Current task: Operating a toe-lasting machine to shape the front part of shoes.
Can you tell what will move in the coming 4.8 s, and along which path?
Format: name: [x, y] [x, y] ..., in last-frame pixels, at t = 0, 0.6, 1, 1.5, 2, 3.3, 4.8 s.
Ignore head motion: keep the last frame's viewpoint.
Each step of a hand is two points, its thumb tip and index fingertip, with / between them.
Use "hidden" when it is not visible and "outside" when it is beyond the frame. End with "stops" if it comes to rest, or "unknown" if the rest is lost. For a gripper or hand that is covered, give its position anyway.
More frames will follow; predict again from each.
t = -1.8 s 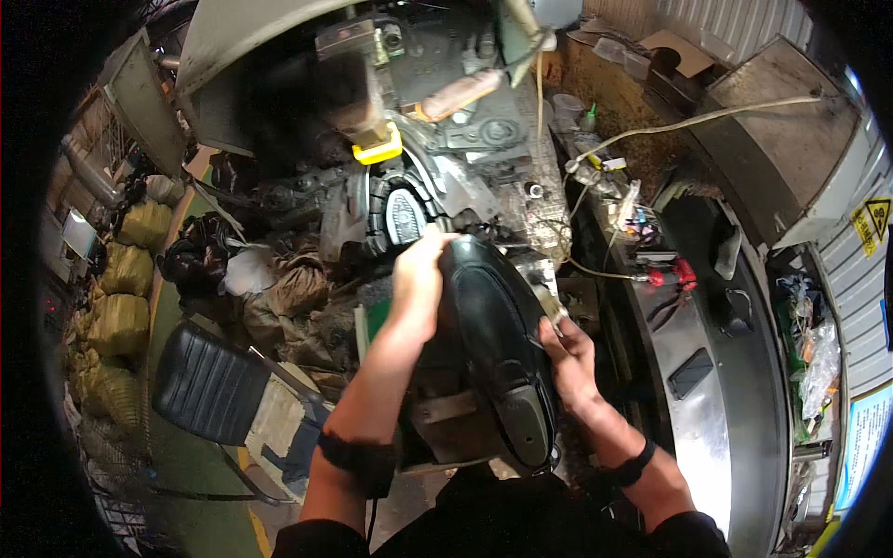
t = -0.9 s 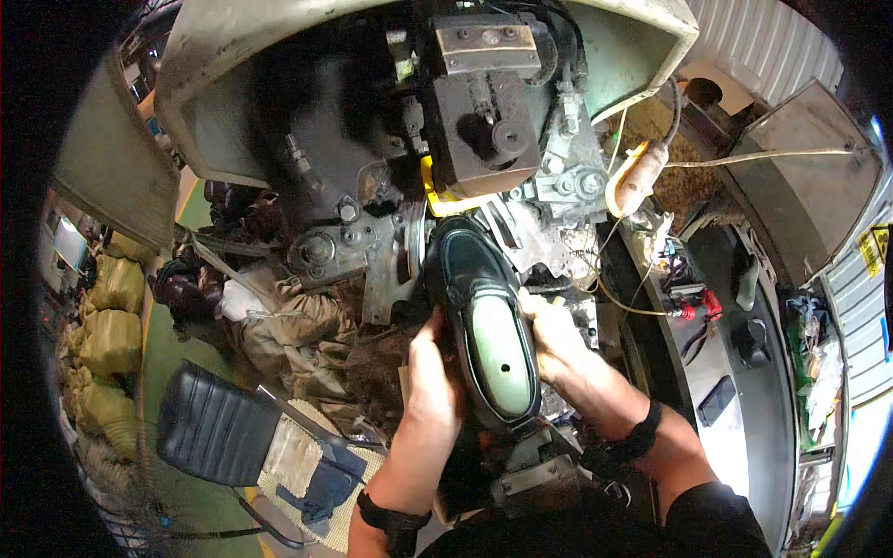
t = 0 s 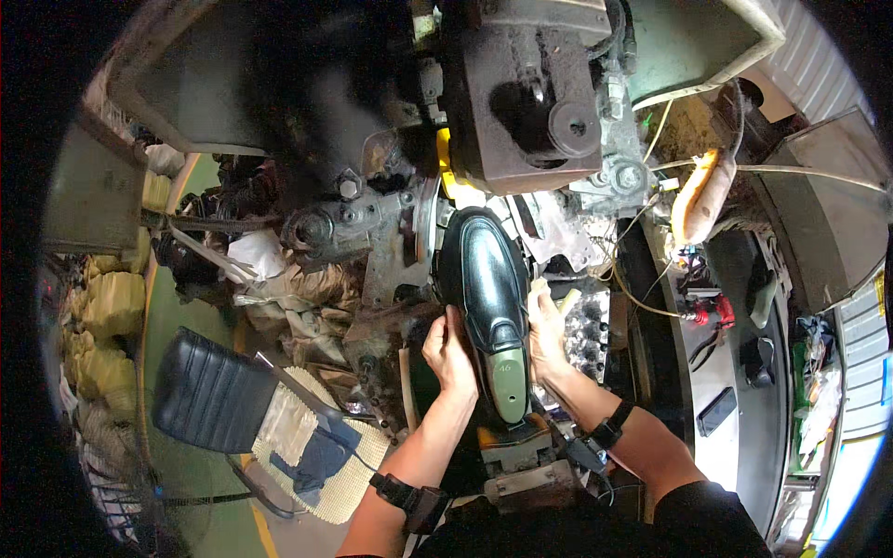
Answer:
black loafer on green last: [491, 312] [498, 318] [496, 321] [496, 316] [493, 308] [493, 312] [483, 331]
left hand: [447, 310]/[462, 314] [450, 302]/[465, 305] [452, 308]/[463, 321] [448, 304]/[465, 305] [447, 303]/[459, 306] [455, 329]/[479, 319] [446, 375]/[410, 340]
right hand: [535, 292]/[528, 280] [533, 293]/[515, 285] [534, 301]/[532, 281] [533, 297]/[525, 284] [533, 289]/[528, 278] [537, 313]/[503, 314] [666, 452]/[663, 447]

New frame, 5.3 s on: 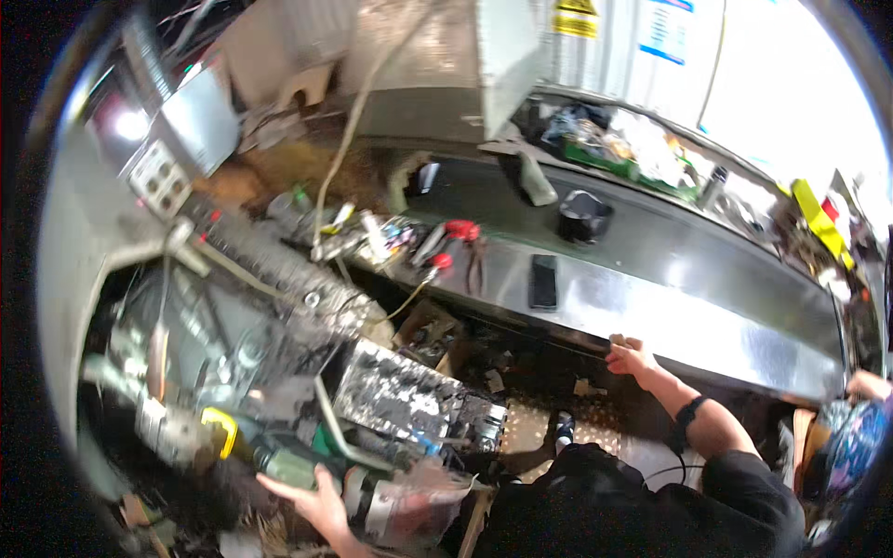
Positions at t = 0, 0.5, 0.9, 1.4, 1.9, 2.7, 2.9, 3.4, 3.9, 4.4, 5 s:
black leather loafer upper: [585, 216] [585, 216] [603, 227] [702, 305] [715, 339] [695, 328] [701, 304] [679, 294] [652, 307] [637, 307] [626, 331]
green shoe last: [534, 179] [534, 179] [534, 179] [534, 179] [539, 186] [633, 262] [646, 282] [643, 269] [641, 256] [649, 325] [648, 353]
left hand: [317, 471]/[258, 473] [358, 462]/[295, 481] [401, 360]/[348, 346] [547, 232]/[533, 212] [554, 214]/[532, 205] [614, 298]/[632, 286] [642, 343]/[655, 341] [662, 249]/[662, 258] [640, 255]/[642, 272] [629, 268]/[622, 267] [631, 304]/[608, 288]
right hand: [614, 345]/[612, 344] [601, 257]/[615, 253] [625, 230]/[634, 228] [730, 334]/[722, 333] [704, 366]/[715, 369] [715, 365]/[708, 347] [722, 350]/[712, 335] [713, 340]/[704, 338] [663, 365]/[671, 363] [632, 349]/[669, 330] [634, 384]/[652, 357]

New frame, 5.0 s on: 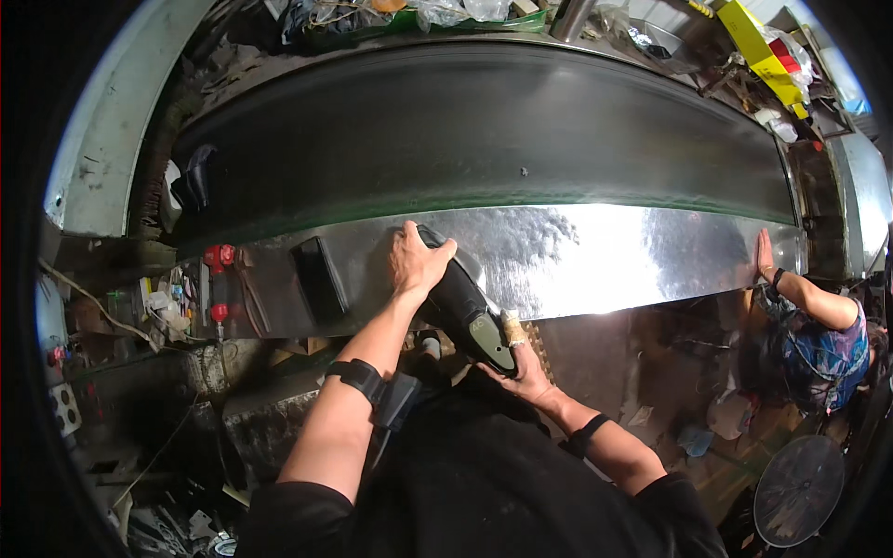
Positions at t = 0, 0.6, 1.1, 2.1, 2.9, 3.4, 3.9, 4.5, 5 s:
black leather loafer upper: [455, 290] [421, 327] [295, 506] [238, 548] [241, 532] [243, 529] [242, 528] [240, 533] [240, 539]
green shoe last: [486, 336] [455, 403] outside outside outside [273, 557] [271, 556] outside outside
left hand: [451, 244]/[414, 227] [381, 267]/[362, 273] [223, 510]/[228, 498] outside [261, 554]/[262, 549] [260, 550]/[260, 542] stops
right hand: [485, 364]/[502, 321] [444, 298]/[454, 285] [283, 486]/[271, 465] [233, 531]/[238, 526] [233, 518]/[234, 507] [232, 515]/[223, 493] [228, 518]/[231, 494] [236, 522]/[230, 513] [236, 528]/[234, 522]

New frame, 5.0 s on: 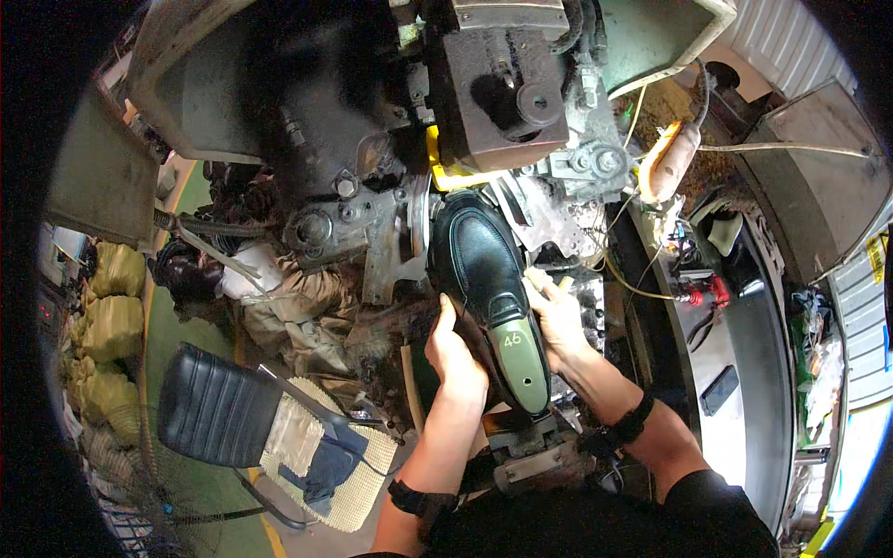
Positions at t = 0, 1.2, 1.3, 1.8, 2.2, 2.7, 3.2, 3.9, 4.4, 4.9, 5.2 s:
left hand: [444, 296]/[461, 291] [440, 293]/[456, 291] [445, 294]/[464, 290] [446, 299]/[459, 299] [443, 296]/[457, 295] [443, 297]/[456, 296] [441, 295]/[456, 293] [456, 315]/[487, 302] [449, 320]/[473, 309] [386, 425]/[383, 424] [403, 427]/[399, 421]
right hand: [524, 284]/[518, 276] [529, 278]/[517, 273] [530, 278]/[519, 272] [523, 288]/[522, 274] [521, 286]/[518, 273] [520, 281]/[517, 271] [526, 280]/[518, 274] [530, 300]/[489, 312] [528, 301]/[495, 306] [601, 329]/[615, 313] [610, 330]/[616, 318]

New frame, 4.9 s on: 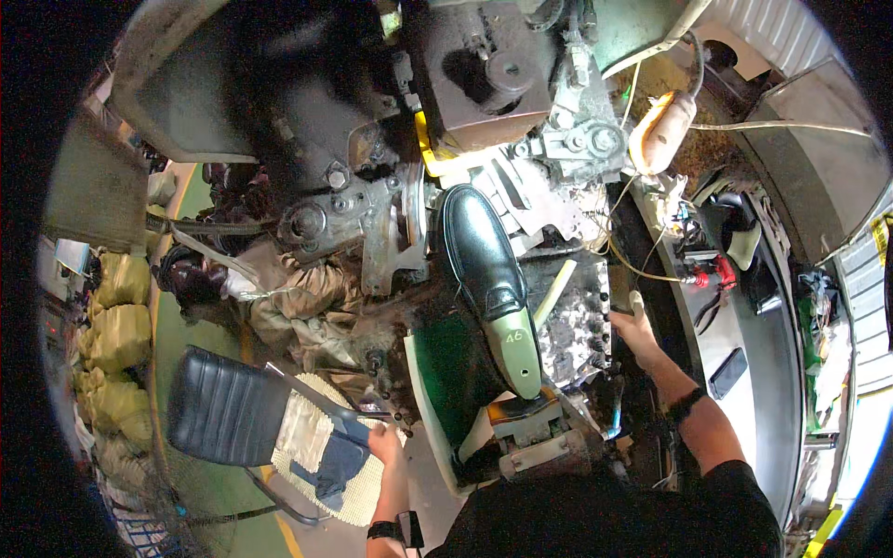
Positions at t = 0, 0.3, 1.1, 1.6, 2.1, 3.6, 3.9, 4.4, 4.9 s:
black loafer on green last: hidden hidden hidden [463, 455] [644, 447] hidden hidden hidden outside
black leather loafer upper: [483, 258] [483, 258] [483, 258] [483, 258] [483, 258] [483, 258] [483, 258] [488, 290] [621, 439]
green shoe last: [515, 349] [515, 349] [515, 349] [515, 349] [515, 349] [515, 349] [515, 349] [534, 336] [641, 508]
left hand: [393, 418]/[390, 417] [410, 418]/[405, 413] [493, 425]/[477, 396] [383, 439]/[402, 382] [637, 372]/[639, 357] [614, 477]/[615, 451] [562, 516]/[568, 477] [443, 406]/[425, 371] [650, 454]/[643, 401]
right hand: [606, 313]/[620, 296] [615, 313]/[621, 301] [647, 316]/[642, 313] [545, 519]/[559, 464] [642, 532]/[713, 472] [721, 406]/[737, 388] [506, 382]/[549, 304] [505, 383]/[556, 285] [615, 503]/[682, 462]

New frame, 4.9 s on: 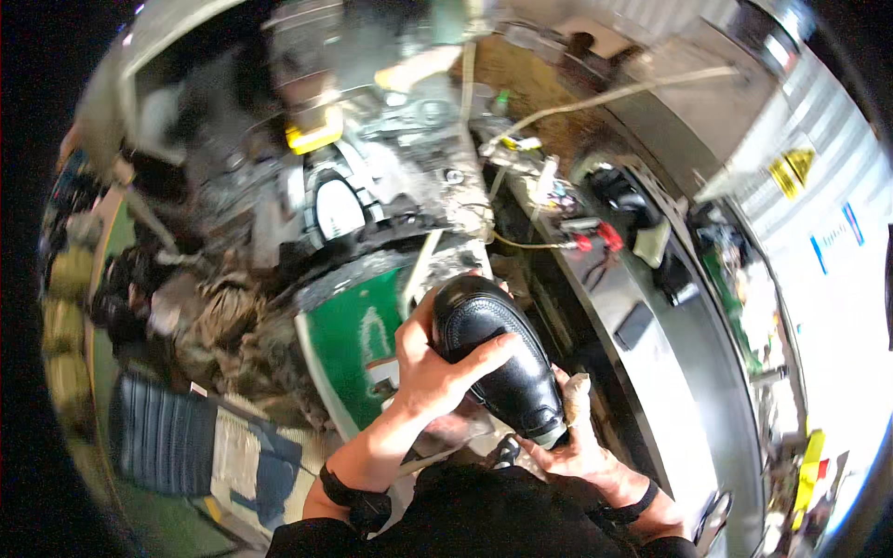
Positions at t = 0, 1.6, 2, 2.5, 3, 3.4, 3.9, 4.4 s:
black leather loafer upper: [497, 356] [732, 448] stops
green shoe last: [548, 434] [730, 445] stops
fur-lined black boot upper: [675, 279] [675, 279] [703, 292] [723, 392] [714, 415] [720, 409] [721, 392] [691, 389]
green boot last: [652, 241] [652, 241] [652, 241] [652, 241] [668, 280] [690, 378] [695, 362] [662, 420]
left hand: [513, 342]/[490, 292] [636, 347]/[628, 340] [678, 313]/[698, 284] [698, 313]/[702, 302] [652, 293]/[668, 273] [658, 414]/[669, 417] [698, 361]/[689, 376] [686, 356]/[676, 355]
right hand: [527, 445]/[576, 375] [629, 404]/[639, 383] [664, 456]/[671, 452] [699, 430]/[693, 435] [697, 467]/[688, 463] [693, 470]/[683, 460] [680, 456]/[711, 441] [643, 419]/[677, 431]

